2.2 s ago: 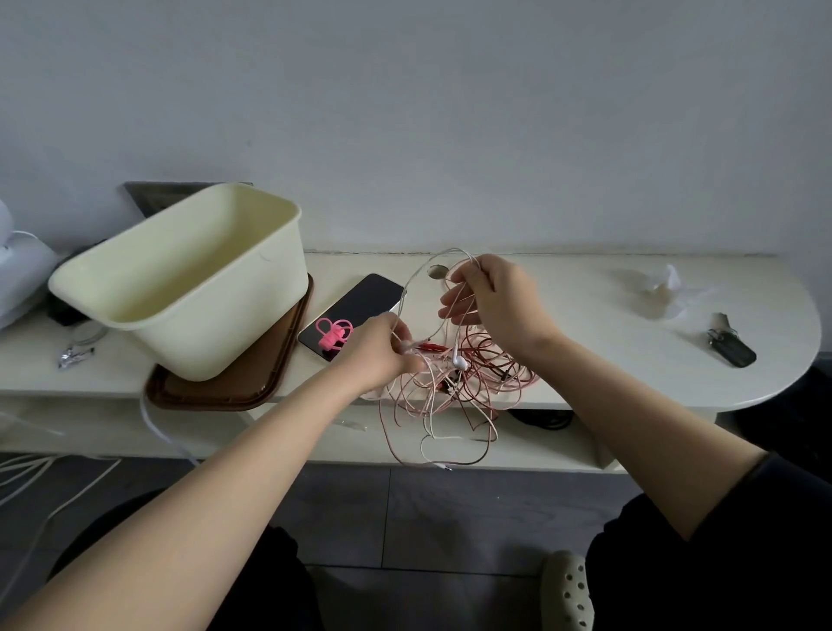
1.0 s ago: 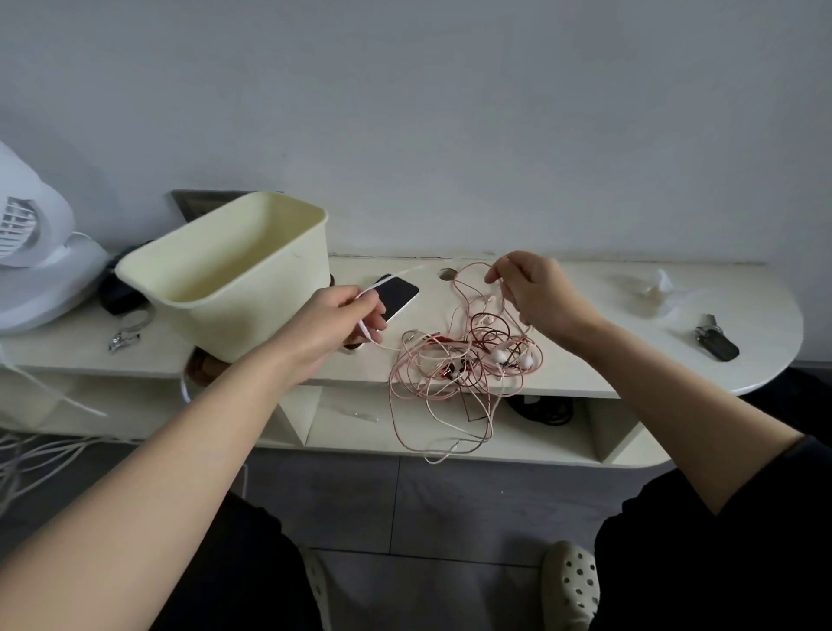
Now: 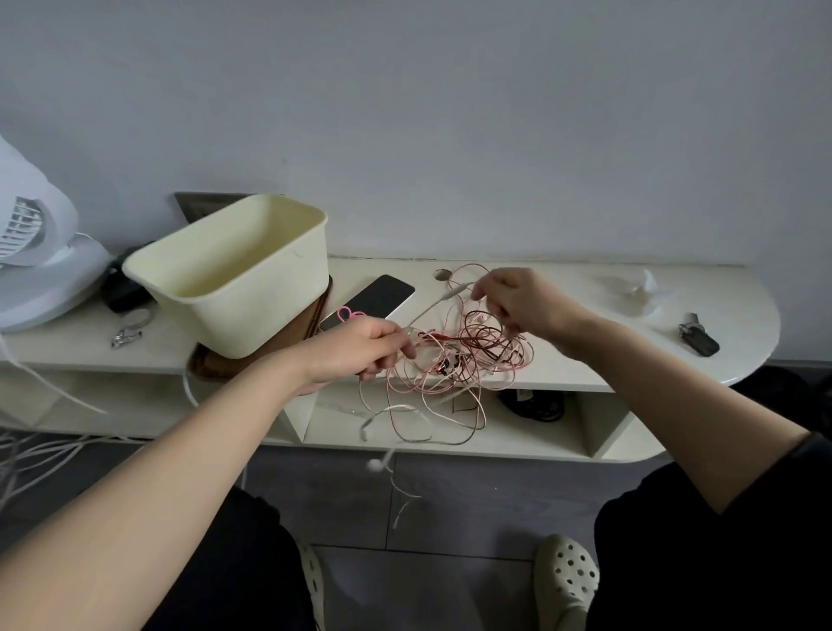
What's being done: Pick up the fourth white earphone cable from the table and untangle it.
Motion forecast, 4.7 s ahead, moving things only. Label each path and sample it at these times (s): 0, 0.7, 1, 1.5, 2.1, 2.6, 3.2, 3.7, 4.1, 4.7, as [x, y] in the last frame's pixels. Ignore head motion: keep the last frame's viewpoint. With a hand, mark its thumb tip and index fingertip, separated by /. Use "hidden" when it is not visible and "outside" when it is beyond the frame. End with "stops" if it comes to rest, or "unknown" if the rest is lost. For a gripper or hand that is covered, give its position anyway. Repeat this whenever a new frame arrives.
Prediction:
white earphone cable: [426, 312] [439, 316] [483, 418] [453, 334] [490, 337] [473, 353] [443, 342] [443, 383] [454, 355] [414, 327]
left hand: [409, 336]/[417, 359] [430, 318]/[442, 348] [377, 329]/[390, 351] [417, 289]/[434, 308] [463, 347]/[480, 336] [442, 376]/[446, 404] [429, 331]/[435, 359] [440, 330]/[441, 359] [430, 344]/[443, 369] [401, 275]/[425, 269]
right hand: [484, 284]/[473, 303] [452, 289]/[461, 310] [511, 283]/[512, 291] [487, 413]/[472, 352] [462, 275]/[454, 293] [522, 277]/[518, 310] [480, 286]/[467, 299] [440, 346]/[432, 347] [496, 285]/[485, 299] [436, 342]/[435, 359]

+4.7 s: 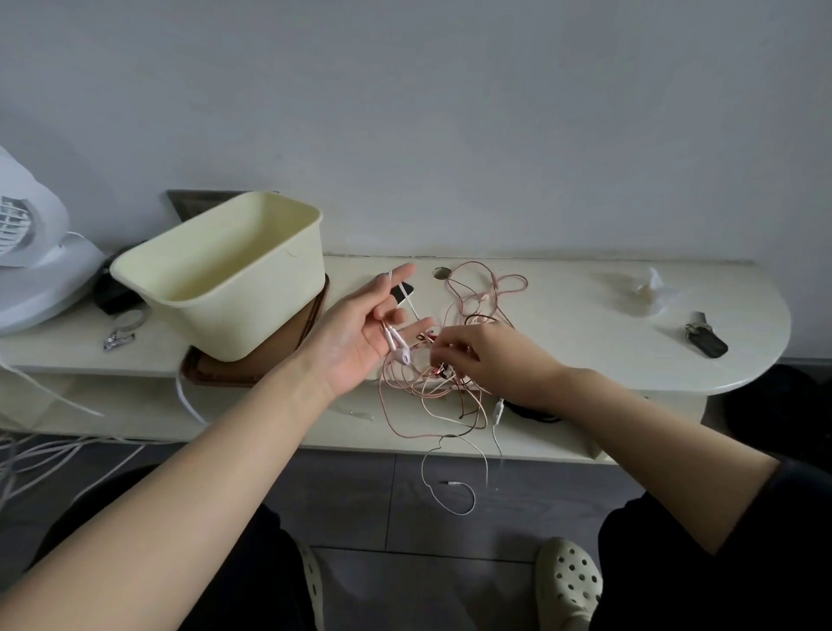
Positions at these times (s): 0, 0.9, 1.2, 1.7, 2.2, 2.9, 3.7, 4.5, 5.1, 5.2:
white earphone cable: [410, 332] [419, 353] [413, 327] [409, 326] [411, 359] [420, 337] [414, 360] [413, 328] [400, 313] [398, 324]
left hand: [395, 278]/[421, 271] [424, 305]/[456, 305] [398, 278]/[430, 269] [407, 271]/[421, 288] [427, 321]/[448, 331] [417, 296]/[447, 294] [425, 327]/[441, 344] [406, 285]/[434, 286] [401, 264]/[423, 269] [413, 279]/[431, 285]
right hand: [433, 347]/[432, 364] [447, 304]/[435, 324] [439, 323]/[420, 334] [431, 354]/[435, 385] [421, 349]/[421, 364] [440, 334]/[434, 354] [425, 338]/[429, 364] [441, 313]/[444, 346] [417, 342]/[414, 364] [418, 332]/[414, 358]

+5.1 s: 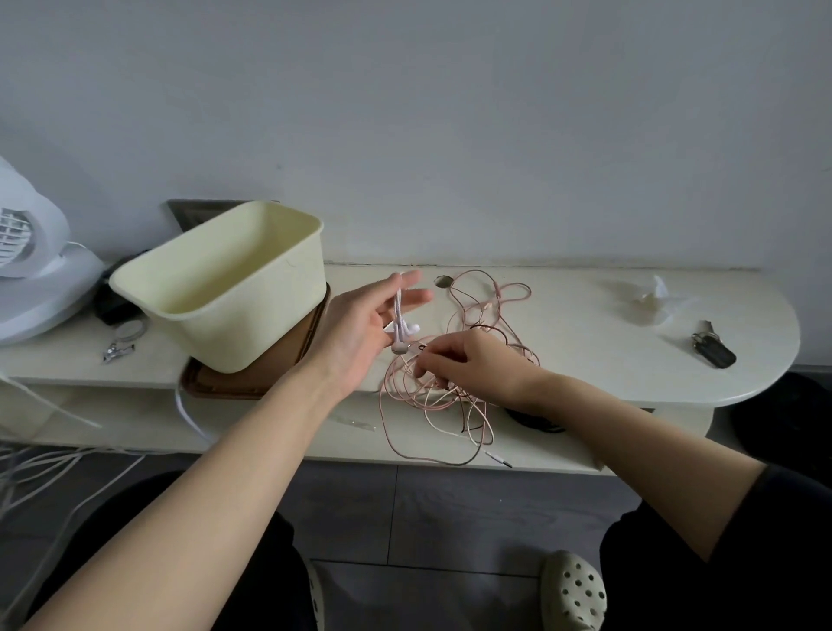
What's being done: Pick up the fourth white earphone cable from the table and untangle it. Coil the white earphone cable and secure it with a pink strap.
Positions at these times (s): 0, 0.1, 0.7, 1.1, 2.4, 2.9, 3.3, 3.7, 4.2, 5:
white earphone cable: [402, 325] [399, 337] [417, 353] [412, 323] [429, 358] [426, 384] [432, 369] [438, 368] [348, 318] [334, 292]
left hand: [402, 276]/[426, 281] [415, 291]/[434, 297] [427, 328]/[446, 349] [394, 271]/[426, 270] [426, 339]/[435, 365] [428, 338]/[423, 350] [438, 391]/[434, 383] [434, 371]/[425, 393] [321, 337]/[331, 352] [322, 302]/[331, 322]
right hand: [419, 355]/[416, 377] [420, 345]/[417, 372] [447, 309]/[451, 335] [436, 336]/[428, 354] [424, 349]/[430, 313] [427, 349]/[436, 364] [440, 344]/[448, 362] [442, 347]/[440, 355] [406, 326]/[395, 311] [347, 341]/[353, 335]

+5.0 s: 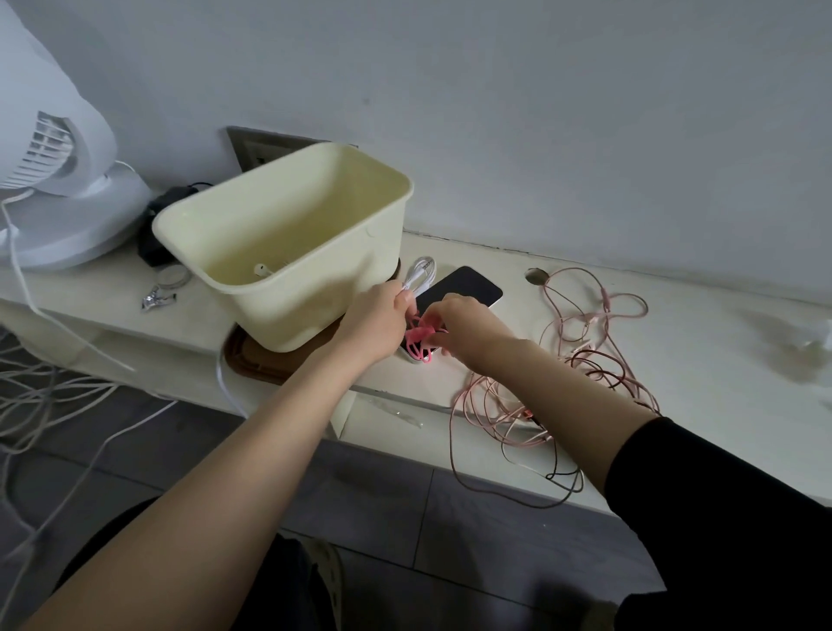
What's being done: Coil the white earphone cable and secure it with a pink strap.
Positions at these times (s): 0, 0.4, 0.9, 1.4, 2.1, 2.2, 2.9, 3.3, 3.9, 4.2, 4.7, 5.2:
white earphone cable: [417, 278] [428, 295] [422, 295] [426, 283] [426, 298] [426, 298] [425, 296] [435, 306] stops
bunch of pink straps: [420, 341] [426, 336] [432, 335] [456, 332] [461, 346] [457, 349] [454, 353] [454, 361] [448, 351] stops
left hand: [400, 288]/[409, 315] [413, 302]/[402, 329] [405, 301]/[410, 328] [409, 294]/[422, 319] [404, 316]/[415, 328] [405, 317]/[419, 330] [409, 318]/[424, 322] [432, 330]/[440, 345] [464, 324]/[452, 339] [452, 320]/[442, 335] [465, 323]/[450, 339] [449, 334]/[442, 340]
right hand: [419, 337]/[425, 329] [441, 335]/[428, 335] [459, 318]/[451, 313] [465, 330]/[466, 321] [440, 355]/[446, 327] [445, 365]/[451, 333] [444, 337]/[452, 334] [446, 343]/[447, 339] [448, 333]/[454, 331] [481, 307]/[468, 317] [442, 337]/[449, 336] [461, 330]/[452, 323]

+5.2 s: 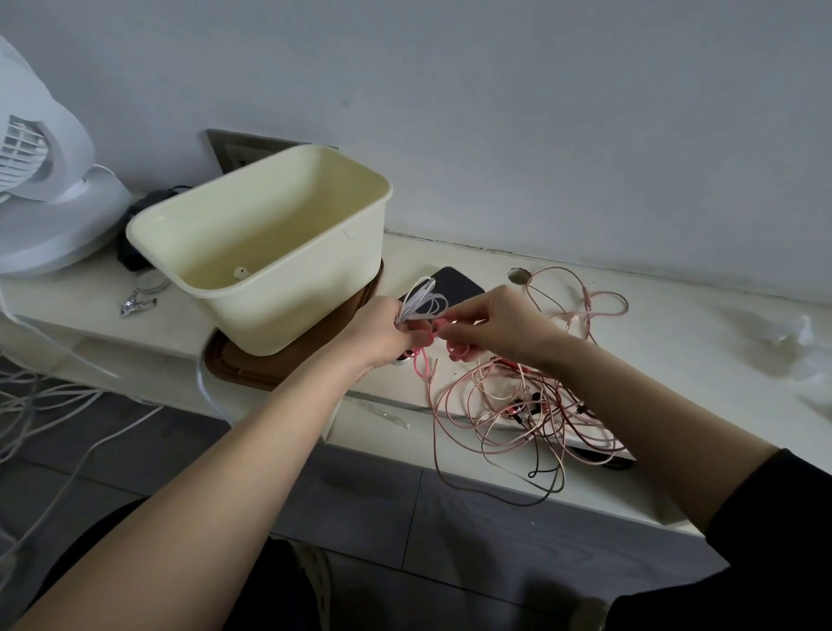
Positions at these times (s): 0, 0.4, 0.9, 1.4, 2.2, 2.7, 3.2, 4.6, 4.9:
white earphone cable: [419, 303] [416, 287] [462, 296] [490, 337] [490, 322] [504, 326] [519, 344] [517, 337] [508, 349]
pink strap: [451, 338] [477, 323] [506, 339] [518, 383] [500, 417] [529, 375] [513, 369] [491, 332] [496, 345]
bunch of pink straps: [421, 351] [414, 334] stops
left hand: [429, 335]/[421, 342] [415, 310]/[403, 317] [459, 305]/[472, 330] [514, 339]/[518, 377] [495, 326]/[494, 363] [487, 343]/[500, 362] [519, 365]/[507, 349] [493, 317]/[489, 338] [494, 335]/[485, 340]
right hand: [440, 330]/[431, 324] [465, 312]/[463, 309] [500, 339]/[496, 331] [508, 361]/[498, 356] [499, 349]/[494, 351] [510, 347]/[511, 375] [514, 367]/[514, 391] [504, 366]/[506, 379] [514, 358]/[516, 362]

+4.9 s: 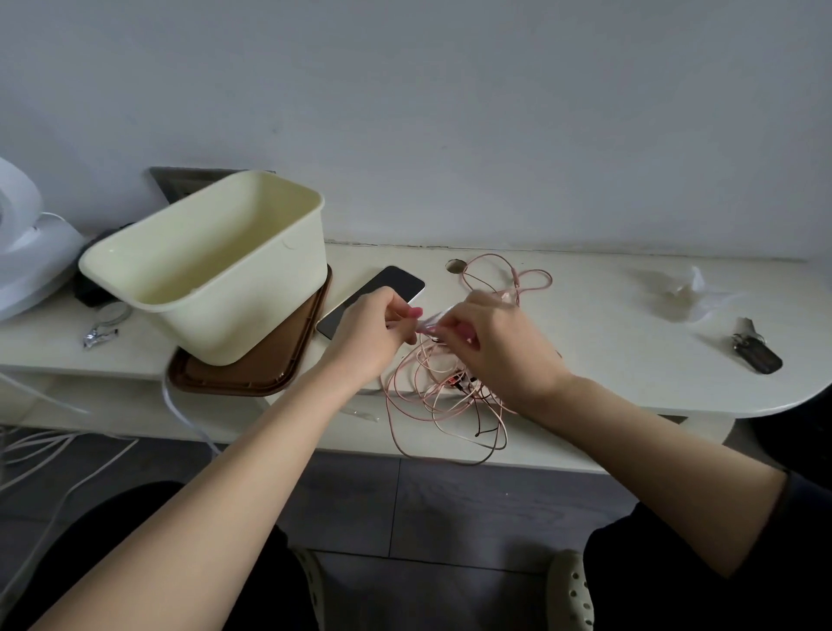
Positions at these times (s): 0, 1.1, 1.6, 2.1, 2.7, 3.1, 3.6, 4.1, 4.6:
white earphone cable: [432, 321] [466, 297] [434, 310] [473, 343] [447, 281] [451, 291] [446, 300] [435, 323] [447, 302]
pink strap: [421, 320] [440, 295] [431, 310] [464, 328] [416, 274] [430, 286] [446, 298] [449, 319] [447, 304]
left hand: [420, 312]/[414, 318] [443, 299]/[443, 297] [436, 305]/[426, 309] [463, 337]/[462, 333] [424, 277]/[429, 280] [434, 283]/[430, 288] [439, 302]/[442, 297] [427, 321]/[439, 320] [447, 297]/[448, 295]
right hand: [434, 327]/[439, 331] [434, 314]/[431, 333] [444, 315]/[445, 330] [460, 318]/[450, 327] [433, 296]/[420, 300] [447, 303]/[434, 323] [444, 300]/[436, 316] [450, 306]/[432, 331] [447, 314]/[436, 326]

